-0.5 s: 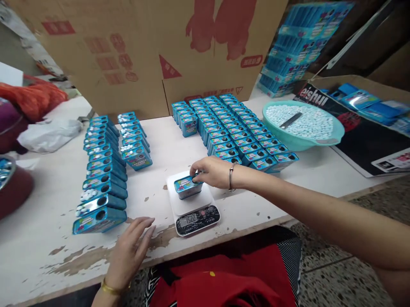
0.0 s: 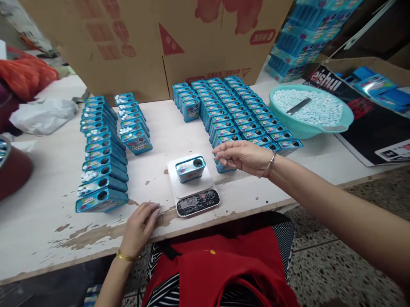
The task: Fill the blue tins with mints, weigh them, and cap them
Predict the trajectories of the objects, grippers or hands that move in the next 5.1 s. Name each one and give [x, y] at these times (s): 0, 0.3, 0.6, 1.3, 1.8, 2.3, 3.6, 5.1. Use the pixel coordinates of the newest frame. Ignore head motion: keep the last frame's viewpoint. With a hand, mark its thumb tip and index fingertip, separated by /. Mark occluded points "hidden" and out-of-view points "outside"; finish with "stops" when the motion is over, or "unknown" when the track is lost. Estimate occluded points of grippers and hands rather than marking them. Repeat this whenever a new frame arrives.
blue mint tin: [190, 169] [190, 169] [190, 169] [188, 126] [192, 110] stops
blue mint tin: [137, 141] [137, 141] [137, 141] [137, 141] [137, 141] [161, 145] [188, 165] [188, 165]
left hand: [159, 211]/[162, 208] [159, 209]/[162, 207] [159, 210]/[162, 207] [185, 131]/[185, 121] [162, 125]/[155, 116] [166, 144]/[161, 146] [168, 181]/[170, 175] [181, 174]/[185, 154]
right hand: [215, 155]/[216, 153] [213, 156]/[215, 159] [194, 152]/[201, 160] [231, 181]/[229, 195] [232, 187]/[228, 201] [239, 191]/[235, 199] [211, 167]/[210, 167] [300, 109]/[316, 109]

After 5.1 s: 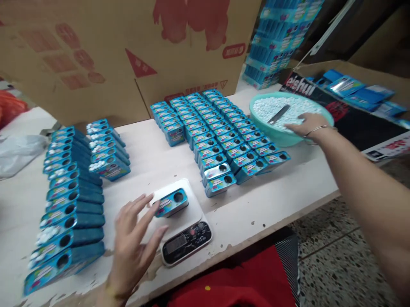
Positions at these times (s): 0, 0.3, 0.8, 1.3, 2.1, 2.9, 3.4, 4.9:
blue mint tin: [170, 203] [170, 203] [170, 203] [170, 203] [170, 203] [170, 203] [170, 203] [167, 215]
metal scoop: [279, 114] [279, 114] [276, 106] [276, 114] stops
handful of white mints: hidden hidden hidden hidden hidden hidden [202, 227] [191, 225]
right hand: [279, 124]/[295, 123] [265, 122]/[276, 121] [281, 108]/[280, 111] [274, 109]/[273, 111] [175, 202]/[174, 209] [180, 207]/[186, 206] [192, 216]/[192, 218] [190, 214]/[185, 218]

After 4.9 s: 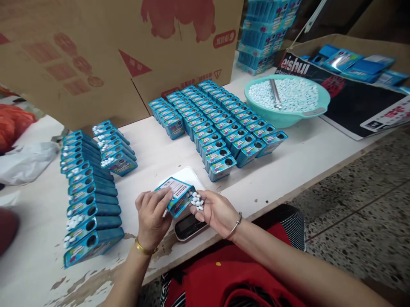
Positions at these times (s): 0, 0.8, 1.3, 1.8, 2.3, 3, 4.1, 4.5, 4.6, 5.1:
blue mint tin: [176, 195] [180, 199] [177, 191] [177, 192] [177, 192] [176, 188] [176, 133] stops
blue mint tin: [119, 163] [119, 163] [119, 163] [119, 163] [119, 163] [119, 163] [119, 163] [118, 166] [119, 168] [186, 188]
handful of white mints: [197, 200] [189, 194] [210, 194] [239, 210] [240, 212] hidden hidden hidden hidden [238, 218]
left hand: [168, 205]/[175, 194] [178, 207]/[177, 196] [180, 201]/[173, 190] [149, 204]/[147, 191] [162, 202]/[158, 189] [176, 195]/[172, 178] [147, 145]/[140, 138] [121, 166]/[116, 160] [120, 168]/[117, 165] [185, 189]/[181, 189]
right hand: [196, 192]/[192, 195] [182, 185]/[186, 185] [201, 179]/[202, 187] [232, 198]/[232, 199] [230, 197]/[229, 201] [195, 178]/[192, 181] [222, 198]/[221, 208] [224, 201]/[223, 210] [225, 202]/[223, 209] [230, 207]/[230, 208]

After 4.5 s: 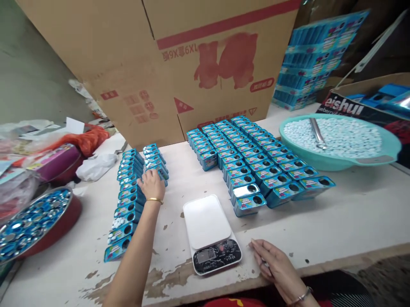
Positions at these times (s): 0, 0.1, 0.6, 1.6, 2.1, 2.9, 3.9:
blue mint tin: [159, 178] [159, 180] [215, 214] [210, 214] stops
handful of white mints: hidden hidden [268, 264] [259, 257] hidden hidden hidden
left hand: [161, 179]/[159, 174] [160, 181]/[159, 178] [214, 215]/[210, 213] [183, 234]/[183, 227] [183, 232]/[185, 226] [180, 236]/[182, 232] [201, 219]/[205, 213]
right hand: [253, 239]/[250, 249] [253, 240]/[250, 248] [260, 248]/[259, 250] [251, 249]/[250, 245] [217, 210]/[213, 213] [223, 203]/[222, 201] [253, 244]/[255, 248]

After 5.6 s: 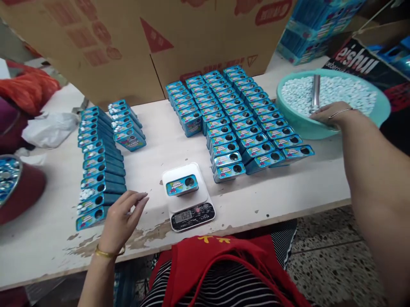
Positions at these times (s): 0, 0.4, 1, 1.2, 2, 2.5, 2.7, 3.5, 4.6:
blue mint tin: [182, 185] [182, 185] [182, 185] [182, 185] [182, 185] [187, 184] [184, 182] [189, 133] [189, 133]
blue mint tin: [130, 138] [130, 138] [130, 138] [130, 138] [130, 138] [130, 138] [130, 138] [127, 137] [180, 184]
left hand: [146, 201]/[149, 198] [145, 206]/[147, 203] [140, 225]/[144, 221] [141, 225]/[145, 222] [150, 215]/[152, 206] [187, 198]/[191, 182] [181, 193]/[180, 173] [134, 138]/[128, 130] [155, 190]/[149, 186]

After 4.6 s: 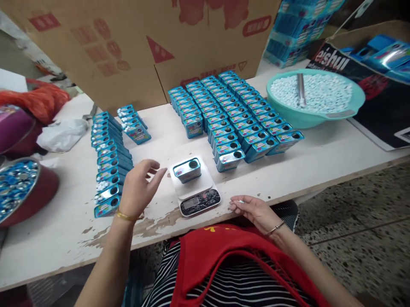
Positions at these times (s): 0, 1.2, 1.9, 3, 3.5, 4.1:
blue mint tin: [187, 170] [187, 170] [182, 172] [185, 162] [191, 151] [194, 135]
left hand: [167, 170]/[161, 169] [187, 184]/[173, 163] [175, 178]/[183, 170] [185, 168]/[181, 162] [192, 156]/[188, 149] [164, 127]/[153, 119]
right hand: [234, 201]/[232, 200] [199, 163]/[200, 165] [203, 168]/[198, 170] [200, 149]/[203, 153] [206, 142]/[205, 148] [213, 176]/[212, 184]

